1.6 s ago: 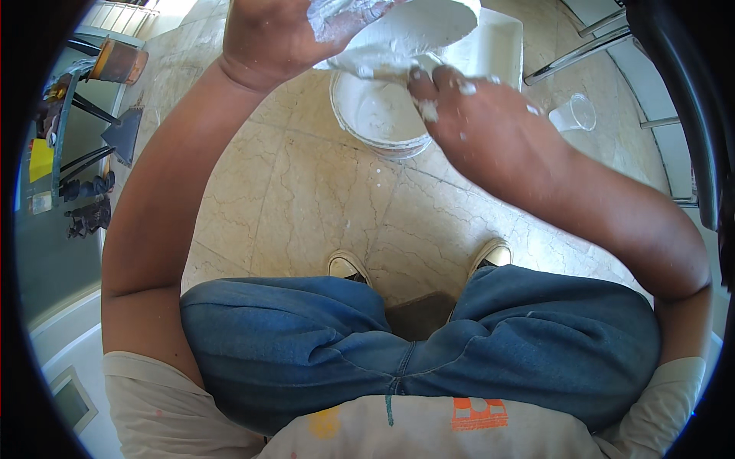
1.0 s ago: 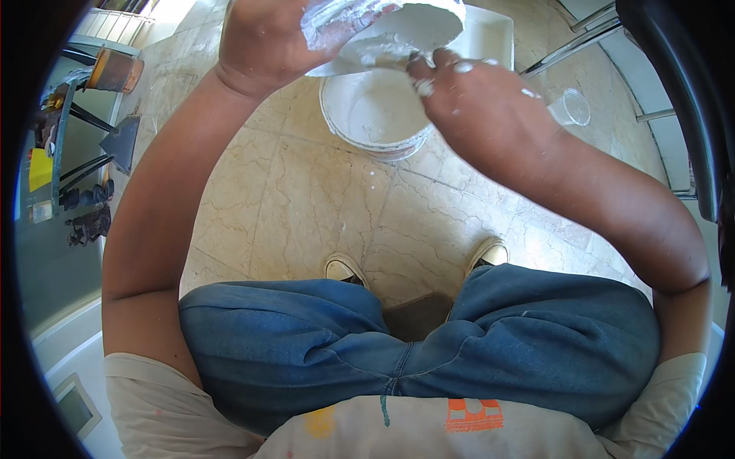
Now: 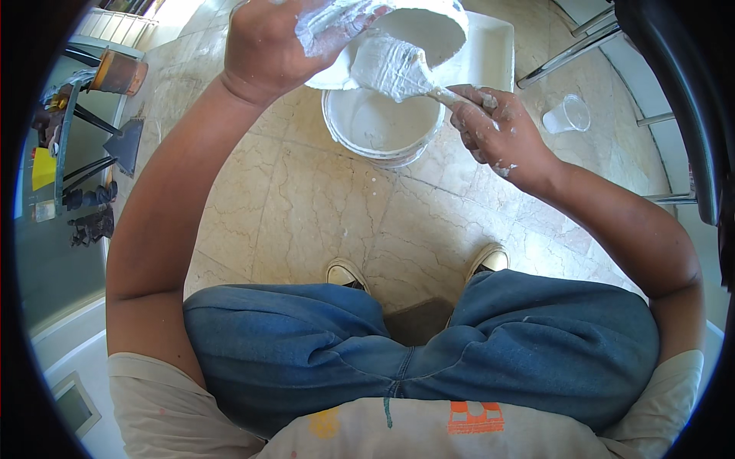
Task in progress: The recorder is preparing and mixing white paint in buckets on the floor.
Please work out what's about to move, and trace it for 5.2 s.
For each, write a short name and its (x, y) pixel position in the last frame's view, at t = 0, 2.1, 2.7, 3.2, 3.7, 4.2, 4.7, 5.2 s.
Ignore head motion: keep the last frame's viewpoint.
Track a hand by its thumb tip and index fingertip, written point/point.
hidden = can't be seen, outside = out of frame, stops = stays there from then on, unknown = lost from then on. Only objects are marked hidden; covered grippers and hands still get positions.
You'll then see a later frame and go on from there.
paint bucket with blue and red label: (396, 32) (363, 63) (383, 88) (360, 74) (361, 68) (255, 56) (243, 157) (242, 154)
wide paintbrush with wooden handle: (411, 77) (366, 68) (377, 88) (394, 81) (428, 101) (465, 105) (481, 82) (470, 87)
left hand: (347, 19)/outside (361, 18)/outside (354, 43)/(330, 1) (365, 40)/(358, 11) (369, 12)/outside (179, 25)/(185, 34) (188, 157)/(203, 158) (209, 136)/(193, 130)
right hand: (454, 109)/(442, 105) (410, 102)/(401, 92) (418, 133)/(412, 120) (452, 121)/(437, 93) (481, 141)/(471, 112) (508, 122)/(497, 120) (532, 92)/(528, 98) (521, 103)/(512, 102)

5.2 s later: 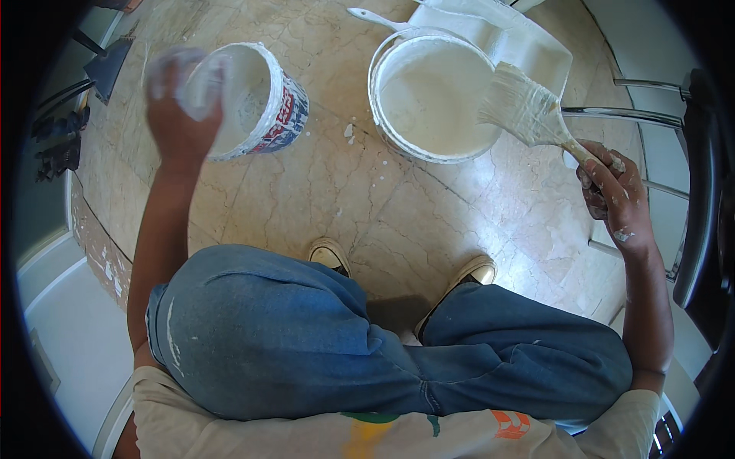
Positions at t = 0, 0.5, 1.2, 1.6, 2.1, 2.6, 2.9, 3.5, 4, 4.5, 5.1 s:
wide paintbrush with wooden handle: (542, 117) (531, 130) (533, 133) (533, 133) (531, 136) (542, 139) (539, 135) (536, 133) (533, 126) (524, 138) (521, 132)
left hand: (219, 66)/(201, 55) (341, 139)/(353, 112) (346, 136)/(358, 111) (355, 136)/(358, 118) (431, 96)/(434, 72) (347, 48)/(348, 24) (235, 64)/(217, 50) (277, 131)/(256, 81) (285, 105)/(257, 53) (277, 53)/(234, 29) (413, 95)/(354, 42)
right hand: (588, 161)/(572, 148) (574, 171)/(562, 159) (572, 174)/(560, 163) (574, 176)/(562, 162) (568, 176)/(553, 165) (574, 177)/(559, 167) (577, 175)/(566, 165) (572, 178)/(561, 166) (571, 176)/(558, 164) (557, 184)/(546, 171) (548, 173)/(538, 165)

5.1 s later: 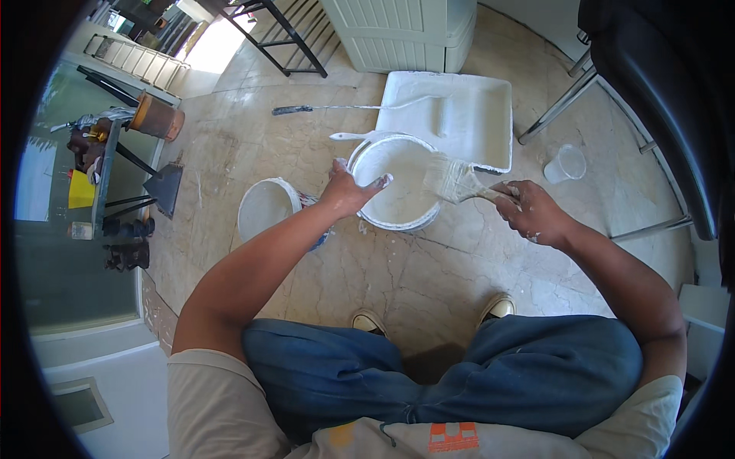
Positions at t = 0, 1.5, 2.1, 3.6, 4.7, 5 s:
white paint bucket with handle: (396, 184) (396, 184) (402, 182) (475, 210) (497, 211) (497, 211)
wide paintbrush with wooden handle: (463, 184) (483, 156) (424, 222) (491, 225) stops
left hand: (390, 187)/(342, 159) (358, 206)/(341, 200) (385, 236)/(358, 165) (455, 259)/(432, 194) (570, 57)/(625, 80) (550, 71)/(608, 67)
right hand: (497, 204)/(495, 201) (533, 173)/(529, 171) (479, 245)/(459, 222) (530, 110)/(480, 149) unknown

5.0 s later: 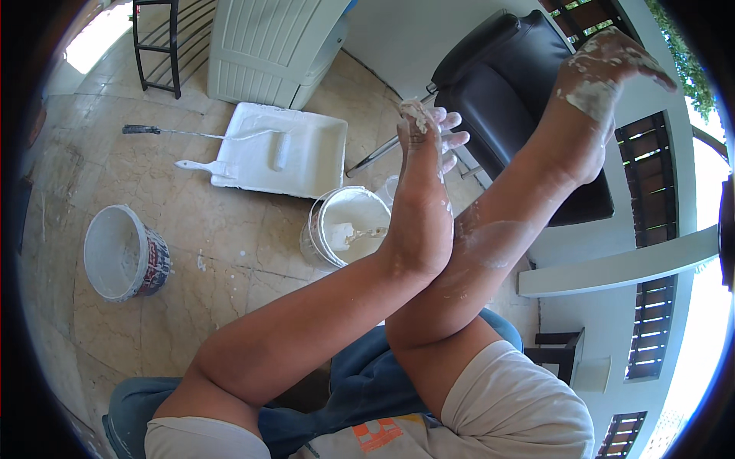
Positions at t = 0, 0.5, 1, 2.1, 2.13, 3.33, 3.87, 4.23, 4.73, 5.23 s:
left hand: (416, 113)/(452, 111) (335, 96)/(388, 108) (319, 97)/(401, 106) (253, 105)/(303, 92) (264, 110)/(310, 90) (259, 96)/(298, 75) (277, 122)/(280, 111) (246, 131)/(286, 122) (244, 107)/(316, 94) (262, 117)/(321, 108)
right hand: (632, 91)/(654, 72) (582, 80)/outside (548, 91)/(531, 41) (500, 72)/(458, 43) (493, 71)/(454, 44) (461, 83)/(424, 53) (424, 49)/(404, 46) (429, 41)/(406, 38) (456, 63)/(423, 34) (465, 66)/(437, 24)

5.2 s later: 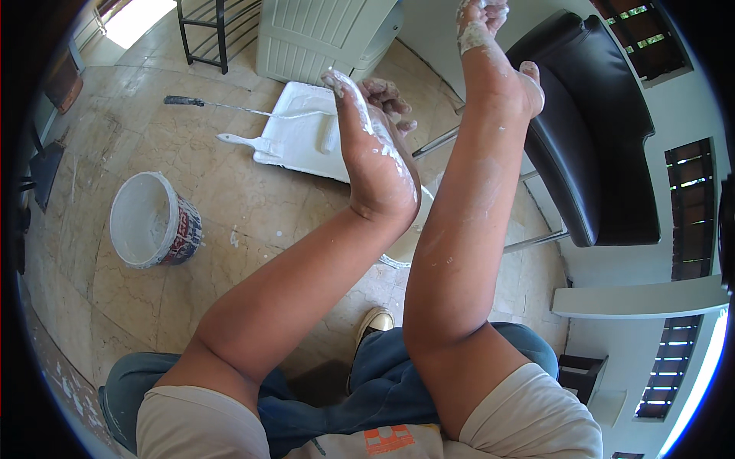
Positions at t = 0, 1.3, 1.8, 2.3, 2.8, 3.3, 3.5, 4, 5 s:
left hand: (319, 84)/(385, 84) outside (450, 57)/(371, 12) outside (181, 120)/(161, 93) (106, 203)/(110, 209) (111, 227)/(105, 238) (180, 325)/(170, 324) (200, 307)/(188, 303)
right hand: (536, 62)/(508, 14) (588, 35)/outside (557, 54)/outside outside (419, 208)/(423, 187) (406, 214)/(402, 197) (417, 222)/(408, 209) (290, 257)/(282, 221) (257, 262)/(253, 235)

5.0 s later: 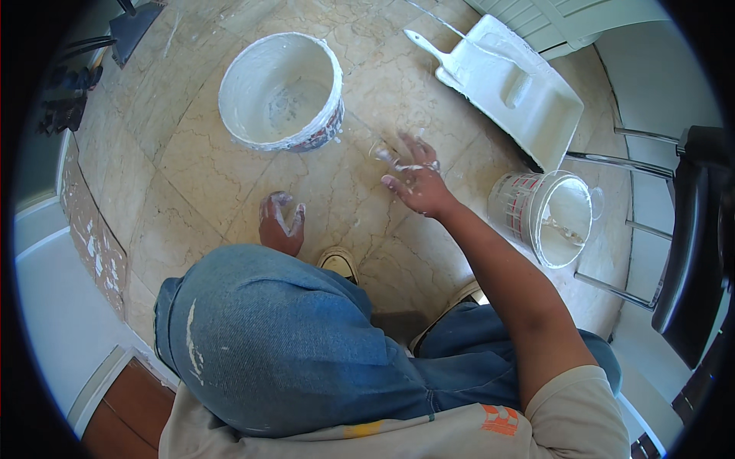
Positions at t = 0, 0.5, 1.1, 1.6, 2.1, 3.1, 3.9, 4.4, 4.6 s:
left hand: (298, 205)/(285, 196) (303, 204)/(291, 194) (305, 204)/(291, 194) (305, 210)/(289, 198) (308, 208)/(291, 196) (312, 210)/(297, 197) (320, 211)/(302, 197) (316, 213)/(296, 198) (316, 212)/(296, 197)
right hand: (389, 182)/(393, 150) (422, 193)/(437, 159) (422, 191)/(425, 161) (431, 166)/(440, 149) (420, 181)/(432, 148) (415, 169)/(414, 169) (407, 174)/(404, 171) (424, 164)/(412, 173) (428, 155)/(406, 159)

